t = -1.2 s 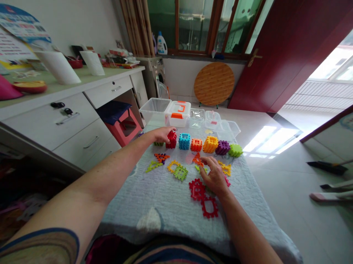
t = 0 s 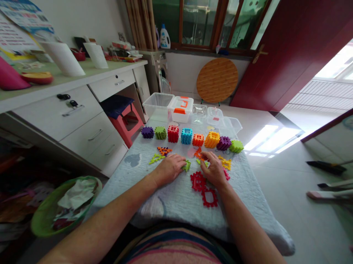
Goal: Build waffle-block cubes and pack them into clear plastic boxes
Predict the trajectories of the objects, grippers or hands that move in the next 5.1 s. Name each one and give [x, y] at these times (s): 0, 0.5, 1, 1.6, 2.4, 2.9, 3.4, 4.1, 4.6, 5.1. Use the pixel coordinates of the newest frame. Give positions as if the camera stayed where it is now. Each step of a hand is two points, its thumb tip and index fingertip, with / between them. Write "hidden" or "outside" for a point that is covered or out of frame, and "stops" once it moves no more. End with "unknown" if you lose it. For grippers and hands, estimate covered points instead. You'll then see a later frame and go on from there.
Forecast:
solid green square tile: [212, 180] [212, 180] [212, 180] [210, 178] [195, 164] [187, 163] [186, 164] [187, 167] [187, 168] [185, 165]
orange triangle waffle tile: [163, 150] [163, 150] [163, 150] [166, 151] [170, 153] stops
left hand: [183, 170]/[187, 166] [191, 163]/[194, 158] [182, 165]/[183, 158] [173, 158]/[176, 155] [165, 152]/[163, 149] [166, 152]/[164, 149] [169, 153]/[169, 147] [188, 174]/[189, 162] [185, 174]/[186, 165] [183, 171]/[185, 160]
right hand: [202, 161]/[199, 155] [212, 155]/[211, 149] [215, 159]/[212, 157] [210, 176]/[209, 177] [194, 167]/[195, 158] [187, 169]/[187, 157] [187, 170]/[186, 158] [203, 157]/[202, 151] stops

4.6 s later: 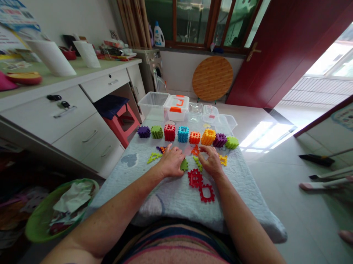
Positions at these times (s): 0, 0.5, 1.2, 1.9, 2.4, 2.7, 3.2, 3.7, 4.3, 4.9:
solid green square tile: [184, 165] [182, 163] [156, 125] [155, 128] stops
red square frame tile: [207, 193] [207, 193] [207, 193] [207, 193] [207, 193] [207, 193] [207, 193] [201, 180] [183, 169] [183, 169]
red lattice square tile: [195, 177] [195, 177] [195, 177] [195, 177] [195, 177] [195, 178] [189, 162] stops
left hand: [183, 171]/[183, 163] [180, 169]/[183, 158] [154, 130]/[158, 125] [164, 142]/[167, 127] [175, 161]/[174, 152] [173, 159]/[173, 152] [161, 154]/[165, 150] [156, 152]/[159, 148] [157, 152]/[160, 149] [160, 154]/[162, 150]
right hand: [200, 154]/[198, 149] [201, 154]/[199, 149] [200, 154]/[199, 150] [202, 154]/[200, 149] [202, 154]/[199, 152] [196, 186]/[193, 166] [200, 183]/[197, 168] [202, 186]/[198, 183] [196, 161]/[193, 157] [199, 169]/[197, 161]

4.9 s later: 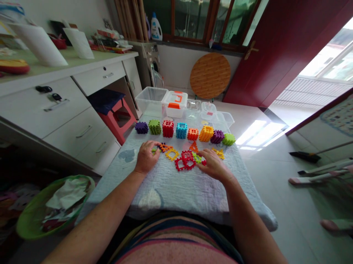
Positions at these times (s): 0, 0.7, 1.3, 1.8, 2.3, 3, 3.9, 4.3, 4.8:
red square frame tile: [181, 164] [177, 162] [175, 164] stops
red lattice square tile: [188, 157] [185, 152] [186, 151] [186, 151] [186, 151] [186, 151] [185, 150] [180, 155] [173, 164]
red square tile with round hole: [190, 163] [190, 163] [188, 162] [188, 169] [207, 161] [208, 165] [185, 148] [180, 153] [173, 162]
red square waffle tile: [213, 163] [213, 163] [213, 163] [213, 163] [213, 163] [208, 167] [183, 149] [176, 152] [168, 161]
left hand: [159, 149]/[161, 146] [175, 169]/[182, 160] [178, 168]/[178, 158] [176, 170]/[179, 158] [176, 166]/[177, 156] [175, 163]/[176, 155] [171, 158]/[171, 152] [166, 151]/[166, 149] [175, 170]/[174, 150]
right hand: [197, 164]/[195, 157] [190, 146]/[187, 144] [191, 166]/[188, 167] [187, 171]/[188, 162] [206, 166]/[204, 157] [209, 171]/[205, 163] [185, 155]/[186, 146] [180, 160]/[180, 151] [175, 171]/[175, 155]

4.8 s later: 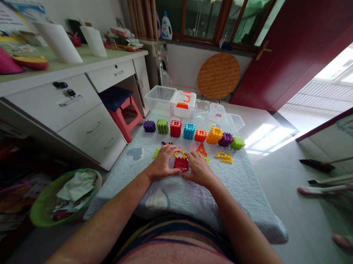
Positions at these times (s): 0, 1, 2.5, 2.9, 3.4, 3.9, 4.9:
yellow square tile with round hole: [180, 154] [180, 154] [180, 154] [180, 154] [181, 155] [191, 160] [193, 160]
red square frame tile: [181, 167] [181, 167] [178, 121] hidden hidden hidden hidden
red lattice square tile: [181, 165] [181, 166] [178, 120] hidden hidden hidden hidden
red square tile with round hole: [181, 163] [181, 164] [178, 119] stops
red square waffle tile: [181, 164] [181, 165] [178, 119] hidden hidden hidden hidden
orange triangle waffle tile: [175, 147] [175, 147] [175, 147] [175, 147] [175, 148] [181, 153] [181, 153]
green triangle waffle tile: [156, 153] [156, 153] [156, 153] [156, 153] hidden hidden [163, 150]
left hand: [182, 171]/[182, 152] [182, 171]/[183, 161] [175, 126]/[176, 122] [178, 128]/[181, 114] [168, 153]/[176, 147] [176, 155]/[182, 147] [170, 150]/[171, 146]
right hand: [182, 173]/[183, 156] [185, 171]/[184, 157] [195, 168]/[190, 153] [197, 165]/[192, 153] [189, 170]/[182, 159] [191, 165]/[186, 157] [194, 165]/[191, 152]

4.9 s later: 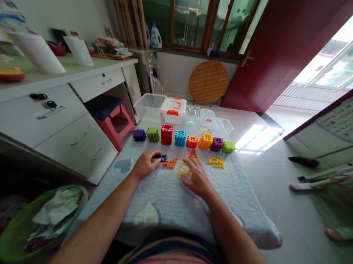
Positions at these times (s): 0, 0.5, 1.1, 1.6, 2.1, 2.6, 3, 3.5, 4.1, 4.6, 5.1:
yellow square tile with round hole: [184, 169] [208, 135] stops
yellow triangle waffle tile: [213, 161] [213, 161] [213, 161] [213, 161] [213, 161] [218, 163] [210, 165] [207, 161] [201, 160] [209, 158] [205, 167]
right hand: [185, 174]/[182, 161] [210, 140]/[207, 127] [208, 142]/[205, 128] [219, 159]/[216, 153] [218, 163]/[215, 155] [223, 162]/[222, 154] [220, 167]/[216, 157] [222, 164]/[219, 164] [210, 161]/[212, 155] [211, 163]/[209, 155] [208, 163]/[205, 157]

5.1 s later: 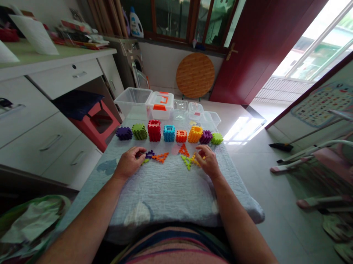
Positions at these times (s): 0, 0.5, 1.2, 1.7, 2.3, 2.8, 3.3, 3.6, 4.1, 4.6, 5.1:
yellow triangle waffle tile: [195, 160] [195, 160] [207, 157] [207, 157] [208, 158] [207, 143] [196, 127] stops
yellow triangle waffle tile: [203, 158] [206, 155] [209, 152] [209, 156] [209, 157] [208, 141] [196, 125] stops
orange triangle waffle tile: [162, 158] [162, 158] [162, 158] [162, 158] [162, 158] [162, 158] [162, 158] [162, 158] [162, 158] [164, 163] [168, 163]
purple triangle waffle tile: [149, 154] [149, 154] [149, 154] [149, 154] [149, 154] [149, 154] [149, 154] [149, 154] [148, 156] [154, 161] [154, 161]
left hand: [146, 155]/[146, 151] [145, 155]/[146, 151] [144, 154]/[145, 151] [145, 154]/[145, 151] [145, 155]/[145, 151] [145, 154]/[146, 152] [145, 154]/[146, 152] [147, 156]/[147, 152] [150, 161]/[153, 154] stops
right hand: [198, 155]/[195, 150] [200, 162]/[193, 157] [212, 156]/[211, 153] [213, 160]/[212, 159] [214, 163]/[215, 164] [212, 148]/[213, 149] [201, 131]/[202, 132] [202, 134]/[203, 133] [177, 160]/[173, 156] [169, 165]/[164, 165] [184, 154]/[187, 151]

